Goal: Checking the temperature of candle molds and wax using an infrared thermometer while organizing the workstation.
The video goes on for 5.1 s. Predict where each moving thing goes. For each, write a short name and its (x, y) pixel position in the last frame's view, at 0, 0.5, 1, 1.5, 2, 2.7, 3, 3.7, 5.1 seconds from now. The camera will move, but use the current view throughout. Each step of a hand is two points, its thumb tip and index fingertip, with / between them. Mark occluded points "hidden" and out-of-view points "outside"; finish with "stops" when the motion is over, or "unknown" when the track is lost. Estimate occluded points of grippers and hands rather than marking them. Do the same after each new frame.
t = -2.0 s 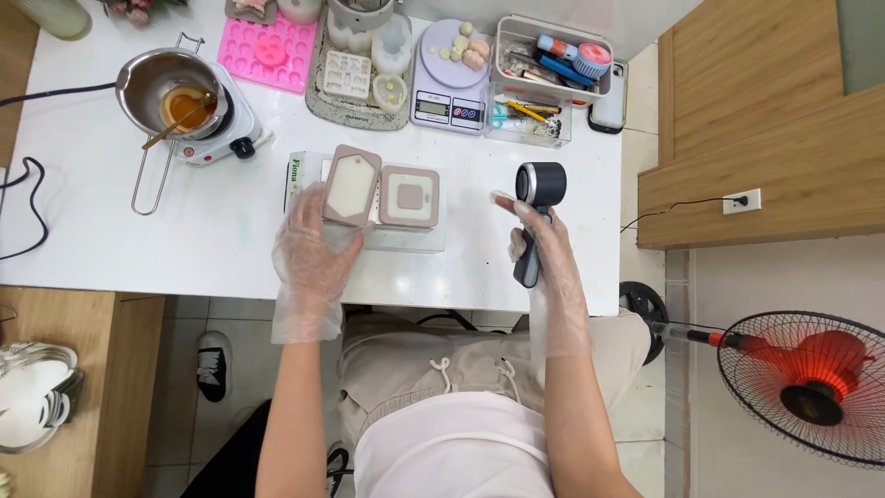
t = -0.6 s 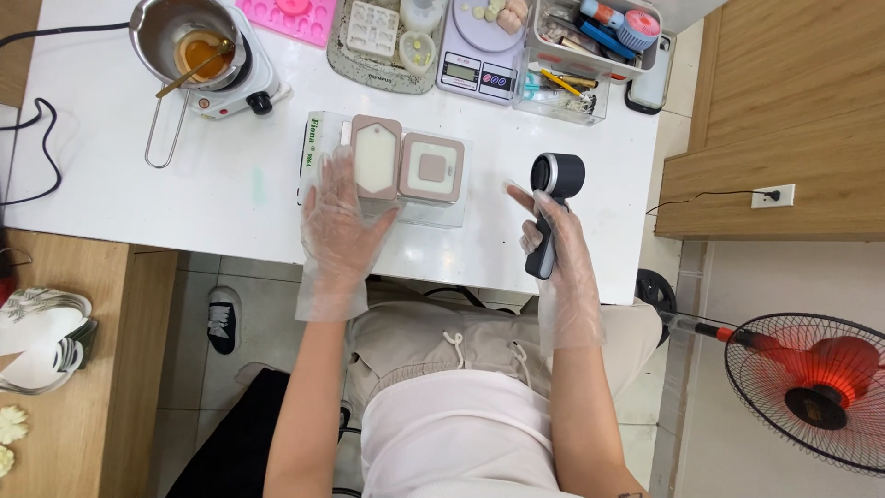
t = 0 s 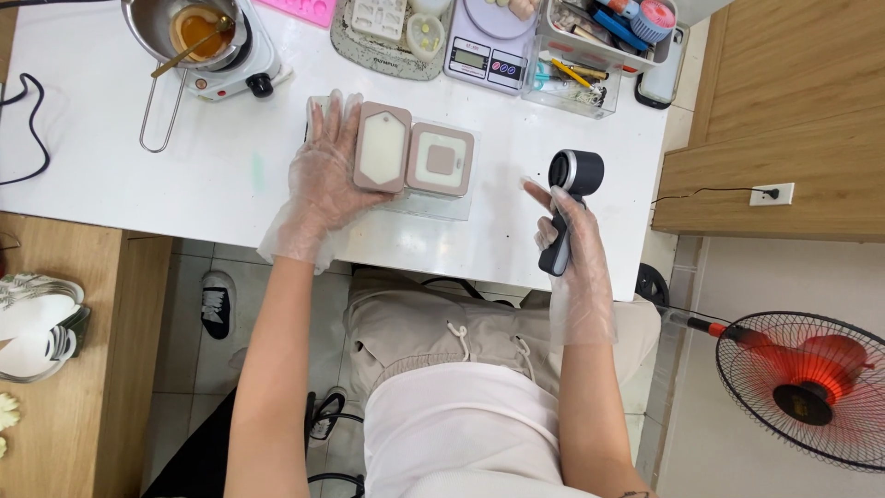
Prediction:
black handheld mini fan: (571, 194) (567, 193) (530, 176) (506, 172) (503, 167) (501, 166) (499, 164) (497, 176) (490, 195)
left hand: (395, 203)/(352, 97) (395, 205)/(355, 99) (395, 200)/(338, 95) (401, 205)/(348, 97) (405, 208)/(357, 104) (402, 208)/(368, 106) (404, 203)/(367, 103) (403, 190)/(359, 96) (392, 207)/(355, 111)
right hand: (561, 190)/(557, 205) (554, 189)/(549, 196) (521, 176)/(515, 182) (492, 169)/(487, 166) (488, 161)/(490, 163) (489, 163)/(491, 166) (482, 162)/(486, 167) (479, 173)/(483, 185) (472, 190)/(477, 203)

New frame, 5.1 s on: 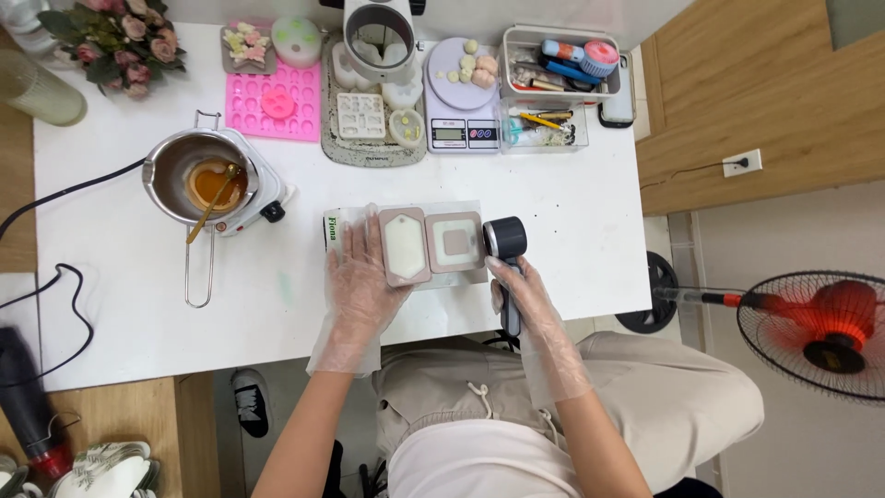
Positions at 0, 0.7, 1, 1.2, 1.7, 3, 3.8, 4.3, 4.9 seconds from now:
black handheld mini fan: (506, 259) (542, 255) (565, 260) (572, 259) (569, 257) (516, 272) (523, 284) (528, 280) (529, 286)
left hand: (417, 286)/(369, 212) (402, 295)/(360, 224) (321, 330)/(301, 283) (308, 340)/(256, 315) (406, 315)/(288, 288) (517, 176)/(439, 104) (375, 186)/(452, 91) (399, 190)/(471, 100) (329, 199)/(415, 113)
right hand: (491, 259)/(495, 266) (528, 256)/(517, 251) (559, 256)/(544, 244) (560, 256)/(549, 245) (553, 258)/(538, 241) (482, 304)/(490, 289) (503, 298)/(483, 277) (496, 304)/(491, 277) (496, 303)/(493, 291)

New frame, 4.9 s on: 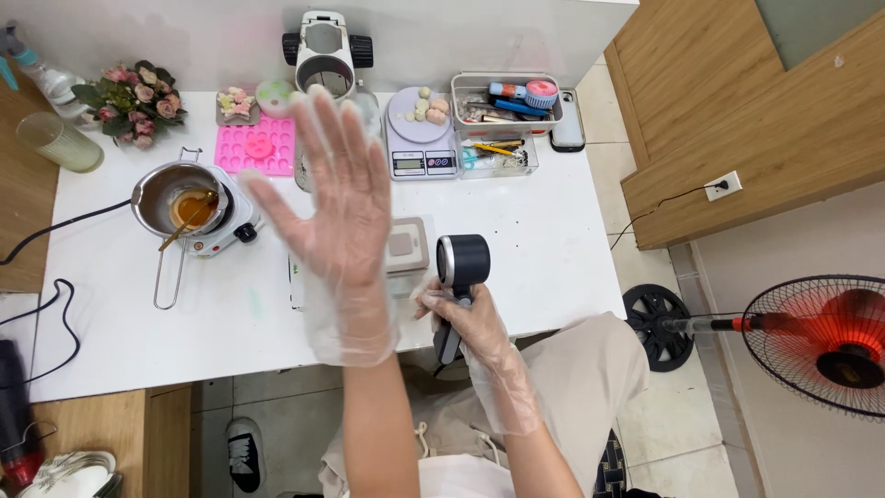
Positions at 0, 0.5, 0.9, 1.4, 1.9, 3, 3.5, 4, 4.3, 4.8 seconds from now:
black handheld mini fan: (460, 282) (486, 270) (471, 260) (461, 257) (444, 251) (431, 248) (437, 249) (443, 239) stops
left hand: (242, 181)/(303, 114) (347, 316)/(311, 224) (339, 332)/(293, 252) (305, 271)/(291, 269) (324, 255)/(306, 271) (320, 255)/(293, 265) (324, 254)/(302, 268) stops
right hand: (427, 297)/(429, 290) (463, 271)/(471, 276) (448, 269)/(457, 270) (442, 267)/(450, 268) (431, 269)/(433, 256) (435, 274)/(432, 259) (436, 273)/(434, 262) (441, 255)/(440, 245) (442, 262)/(439, 248) (449, 262)/(445, 245)

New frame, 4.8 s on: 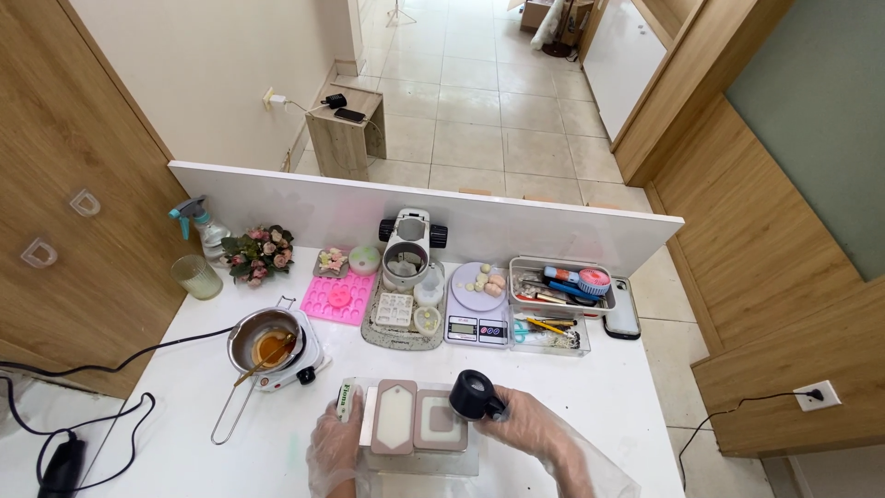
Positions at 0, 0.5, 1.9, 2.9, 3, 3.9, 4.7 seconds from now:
black handheld mini fan: (480, 401) (484, 402) (506, 407) (491, 422) (494, 416) (489, 401) (486, 409)
right hand: (477, 426)/(476, 405) (479, 430)/(479, 408) (495, 428)/(499, 415) (475, 445)/(483, 408) (478, 450)/(485, 422) (483, 428)/(493, 410) (480, 441)/(490, 415)

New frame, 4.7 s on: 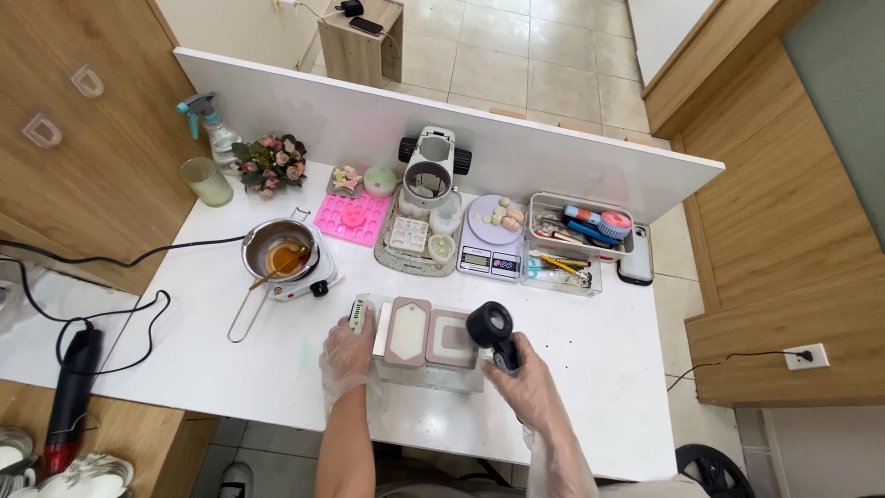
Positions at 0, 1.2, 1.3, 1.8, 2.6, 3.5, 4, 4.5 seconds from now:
black handheld mini fan: (496, 336) (506, 342) (499, 340) (501, 338) (506, 344) (521, 342) (522, 345) (496, 345)
right hand: (489, 364)/(499, 343) (497, 371)/(510, 346) (498, 372)/(507, 356) (493, 362)/(506, 345) (491, 359)/(504, 352) (501, 352)/(505, 351) (506, 349)/(509, 358) (496, 362)/(500, 340)

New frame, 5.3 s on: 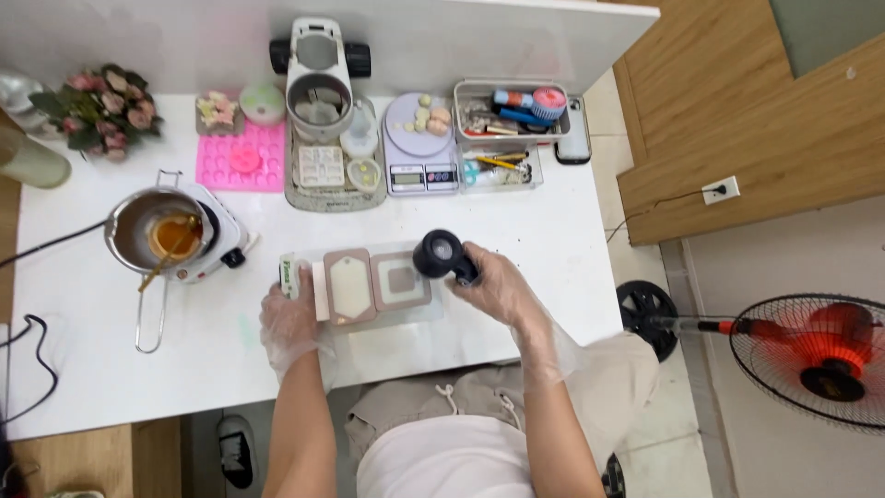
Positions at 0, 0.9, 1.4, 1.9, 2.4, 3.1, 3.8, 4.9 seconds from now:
black handheld mini fan: (447, 260) (406, 265) (432, 265) (474, 259) (470, 255) (490, 248) (451, 255) (435, 258)
left hand: (308, 268)/(281, 286) (302, 260)/(282, 279) (304, 261)/(285, 280) (301, 263)/(287, 283) (300, 267)/(286, 286) (324, 316)/(290, 283) (383, 305)/(350, 265) (405, 287)/(350, 236)
right hand: (449, 290)/(453, 268) (403, 287)/(418, 275) (420, 295)/(441, 278) (453, 283)/(469, 266) (452, 281)/(465, 260) (471, 275)/(485, 257) (436, 285)/(449, 258) (426, 291)/(436, 262)

